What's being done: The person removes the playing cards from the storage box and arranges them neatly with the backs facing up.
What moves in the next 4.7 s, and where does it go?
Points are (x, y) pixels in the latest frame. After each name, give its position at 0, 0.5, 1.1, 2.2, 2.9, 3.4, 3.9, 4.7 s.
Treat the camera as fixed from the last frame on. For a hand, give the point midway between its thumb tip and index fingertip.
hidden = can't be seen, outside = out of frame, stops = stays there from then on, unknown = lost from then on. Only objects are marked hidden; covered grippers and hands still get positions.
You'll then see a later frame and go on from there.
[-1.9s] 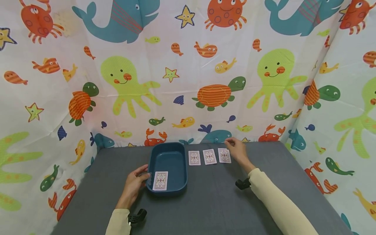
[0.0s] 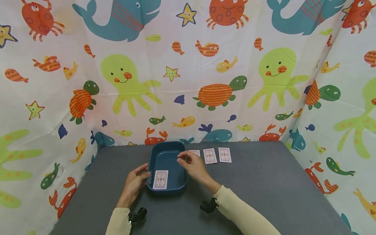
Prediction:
playing card with red patterned back: (160, 180) (160, 180) (160, 180) (160, 179) (161, 175) (160, 174) (160, 170) (165, 166)
right hand: (180, 158) (169, 163) (163, 165) (165, 172) (165, 170) (165, 165) (165, 159) (171, 156)

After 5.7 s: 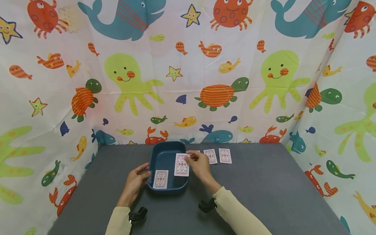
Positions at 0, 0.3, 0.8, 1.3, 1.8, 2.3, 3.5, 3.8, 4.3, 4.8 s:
playing card with red patterned back: (182, 164) (187, 163) (198, 162) (208, 161) (221, 162) (231, 159) (240, 156) stops
right hand: (187, 154) (193, 153) (203, 152) (212, 150) (225, 152) (235, 150) (243, 148) stops

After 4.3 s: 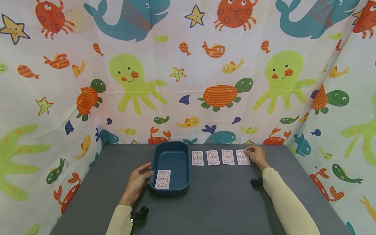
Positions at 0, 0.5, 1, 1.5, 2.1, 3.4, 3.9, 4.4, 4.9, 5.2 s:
right hand: (246, 150) (247, 149) (246, 149) (240, 150) (229, 152) (200, 157) (187, 162) (176, 162) (168, 163) (166, 164)

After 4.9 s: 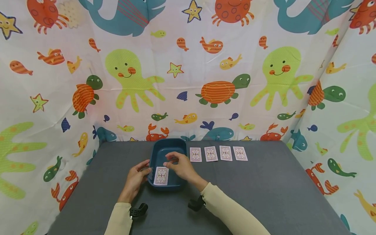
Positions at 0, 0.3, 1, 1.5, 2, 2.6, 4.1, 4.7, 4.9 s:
playing card with red patterned back: (161, 176) (161, 176) (161, 176) (161, 176) (161, 175) (160, 173) (169, 168) (179, 171) (183, 171)
right hand: (167, 160) (164, 161) (165, 165) (166, 169) (166, 170) (165, 164) (174, 157) (184, 160) (187, 160)

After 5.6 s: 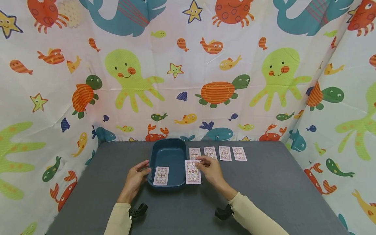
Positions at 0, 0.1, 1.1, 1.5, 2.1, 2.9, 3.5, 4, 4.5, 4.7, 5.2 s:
right hand: (197, 161) (199, 161) (201, 162) (201, 162) (201, 163) (201, 163) (203, 158) (203, 158) (199, 157) (197, 156) (190, 158)

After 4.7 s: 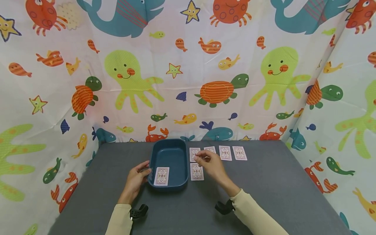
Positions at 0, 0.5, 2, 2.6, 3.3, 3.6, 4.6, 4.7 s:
right hand: (197, 156) (190, 158) (164, 164) (165, 169) (166, 171) (167, 166) (166, 159) (166, 158)

